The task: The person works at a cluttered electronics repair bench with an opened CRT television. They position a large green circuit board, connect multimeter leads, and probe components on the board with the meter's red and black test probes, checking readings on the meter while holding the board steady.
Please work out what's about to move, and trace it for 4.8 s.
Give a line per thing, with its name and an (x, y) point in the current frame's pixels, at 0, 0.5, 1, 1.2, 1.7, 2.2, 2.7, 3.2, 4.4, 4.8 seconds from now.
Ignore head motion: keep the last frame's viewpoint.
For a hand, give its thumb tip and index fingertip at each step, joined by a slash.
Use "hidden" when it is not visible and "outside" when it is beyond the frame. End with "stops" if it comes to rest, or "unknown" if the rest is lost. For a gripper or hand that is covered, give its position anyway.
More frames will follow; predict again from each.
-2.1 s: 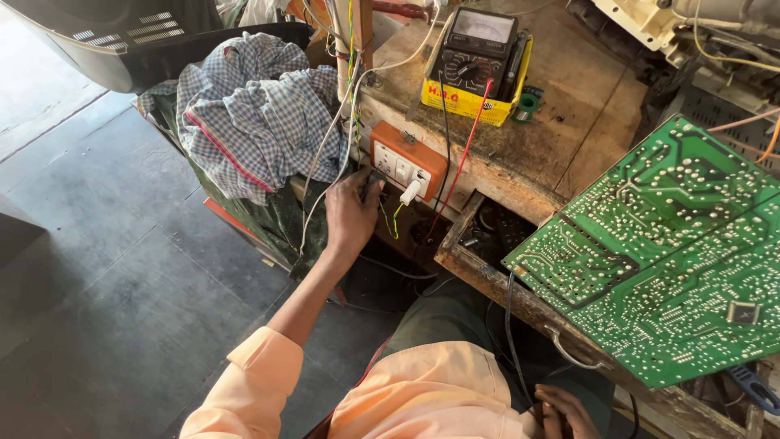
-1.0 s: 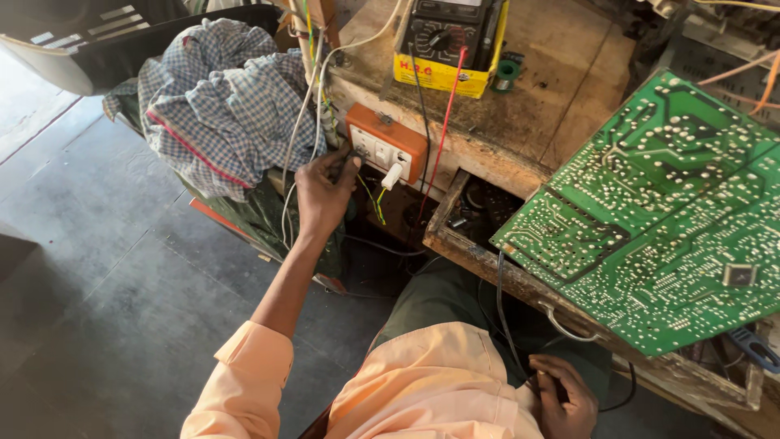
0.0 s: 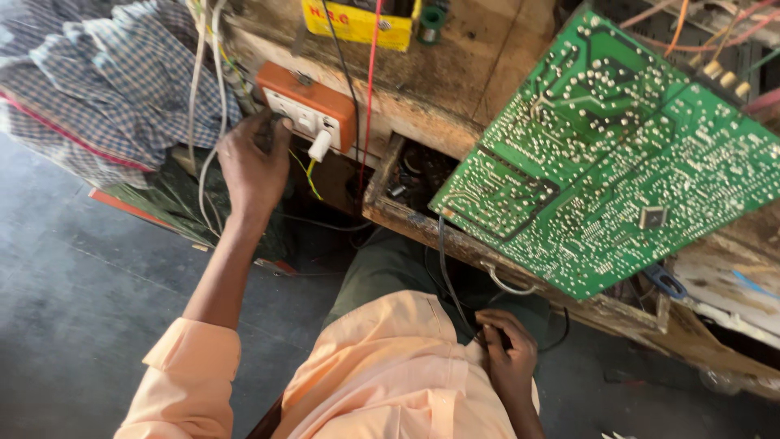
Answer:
red test probe with lead: (369, 98) (369, 98) (369, 98) (369, 100) (364, 159) hidden hidden hidden hidden (327, 188)
black test probe with lead: (351, 91) (351, 91) (351, 91) (351, 94) (318, 140) hidden hidden hidden (423, 266) hidden
left hand: (285, 121)/(271, 109) (343, 174)/(343, 163) (370, 194)/(366, 177) (369, 208)/(369, 195) (350, 228)/(350, 226) (368, 244)/(359, 256) (374, 250)/(386, 265) (412, 289)/(422, 301) (308, 218)/(337, 233) (285, 205)/(314, 222)
right hand: (488, 326)/(482, 318) (489, 324)/(482, 316) (487, 325)/(478, 317) (486, 326)/(477, 318) (488, 326)/(480, 319) (462, 324)/(456, 312) (412, 286)/(412, 275) (431, 319)/(432, 314) unknown

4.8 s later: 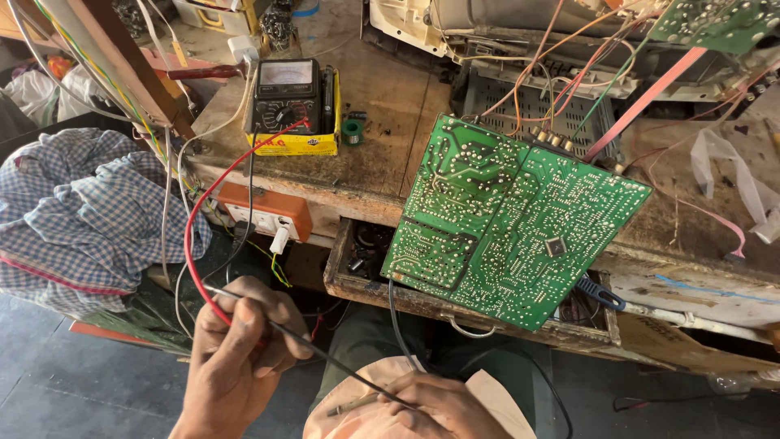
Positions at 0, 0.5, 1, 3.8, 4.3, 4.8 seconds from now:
red test probe with lead: (213, 305) (188, 301) (177, 303) (373, 340) (367, 351) (464, 415)
black test probe with lead: (290, 334) (260, 326) (259, 306) hidden (475, 247) (475, 247)
left hand: (243, 305)/(272, 314) (201, 297)/(233, 303) (160, 272)/(190, 277) (394, 386)/(388, 385) (412, 401)/(421, 393) (400, 416)/(396, 414)
right hand: (402, 421)/(394, 413) (393, 426)/(393, 425) outside unknown

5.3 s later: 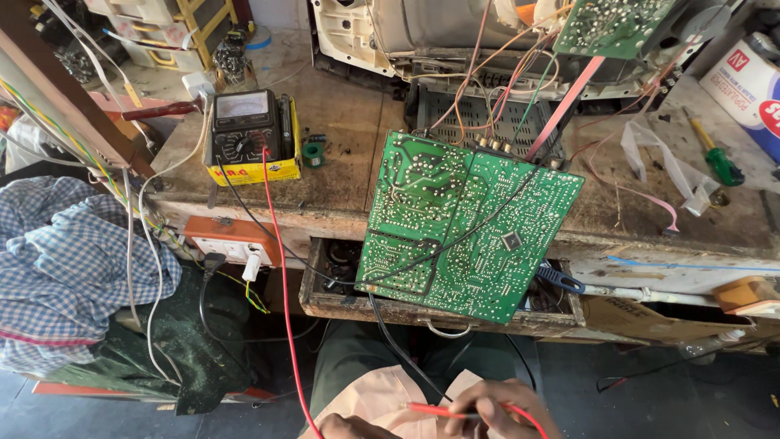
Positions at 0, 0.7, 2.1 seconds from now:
red test probe with lead: (457, 413) (575, 332) (565, 308)
left hand: (408, 415)/(412, 422) (405, 412)/(415, 425) (249, 170)/(234, 145)
right hand: (480, 407)/(462, 413) (591, 342)/(601, 342) (577, 318)/(569, 312)

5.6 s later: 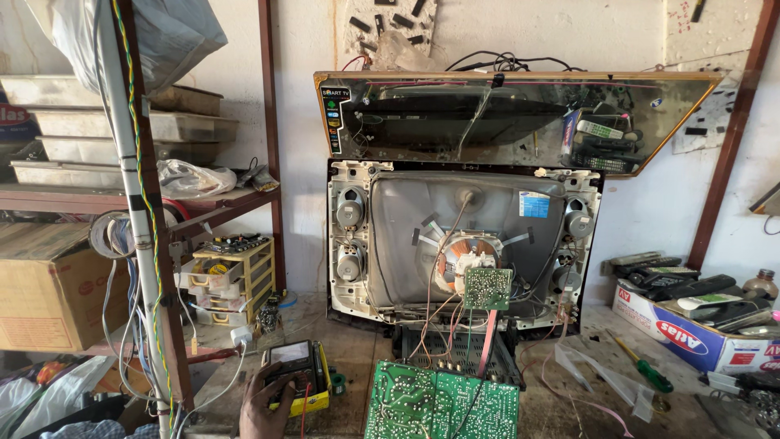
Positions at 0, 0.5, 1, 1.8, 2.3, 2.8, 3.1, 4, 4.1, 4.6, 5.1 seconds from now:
left hand: (294, 379)/(295, 366) (293, 379)/(293, 368) (293, 379)/(294, 365) (290, 387)/(285, 380) (290, 395)/(271, 371) (295, 398)/(283, 383) (294, 400)/(283, 384) (289, 402)/(275, 380) (290, 403)/(276, 381) (290, 404)/(277, 378) (295, 400)/(280, 384)

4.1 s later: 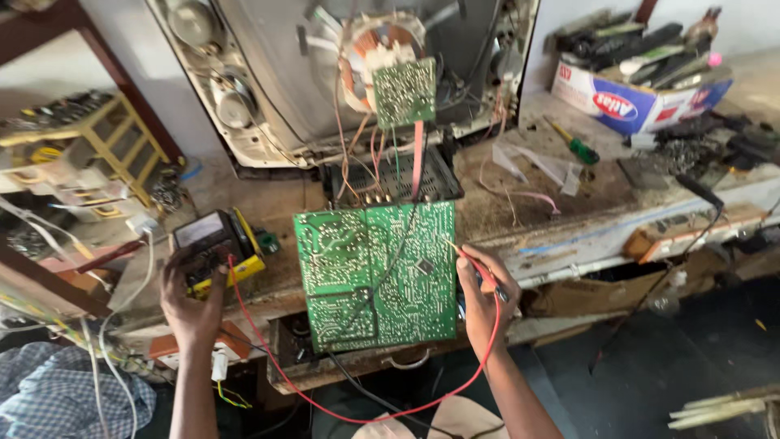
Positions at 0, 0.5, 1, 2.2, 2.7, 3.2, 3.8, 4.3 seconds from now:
red test probe with lead: (478, 268) (482, 253) (485, 248) (467, 227) hidden hidden (482, 245) (487, 249)
left hand: (222, 270)/(195, 255) (221, 271)/(195, 252) (224, 267)/(200, 257) (229, 256)/(185, 240) (229, 240)/(191, 237) (231, 249)/(198, 248) (227, 265)/(190, 248) (225, 270)/(191, 258)
right hand: (462, 262)/(466, 250) (466, 243)/(468, 233) (468, 238)/(471, 227) (455, 214)/(455, 209) unknown

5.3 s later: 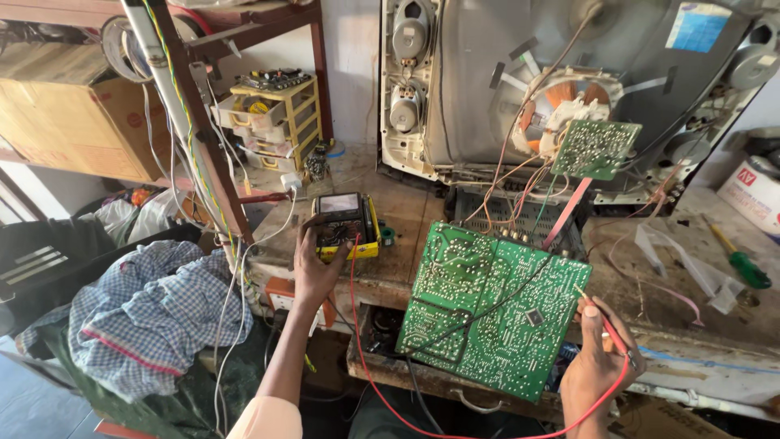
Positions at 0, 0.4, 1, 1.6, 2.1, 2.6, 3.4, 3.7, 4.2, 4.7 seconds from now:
red test probe with lead: (604, 322) (600, 325) (590, 316) (606, 332) (535, 320) (506, 279) (504, 272) (504, 272) (506, 272) (512, 269)
right hand: (592, 309)/(595, 301) (586, 310)/(587, 301) (579, 292)/(581, 283) (591, 319)/(593, 309) (527, 320)/(534, 306) (496, 271)/(503, 261) (496, 266)/(500, 253) (496, 266)/(500, 255) (497, 265)/(501, 254) (503, 262)/(507, 251)

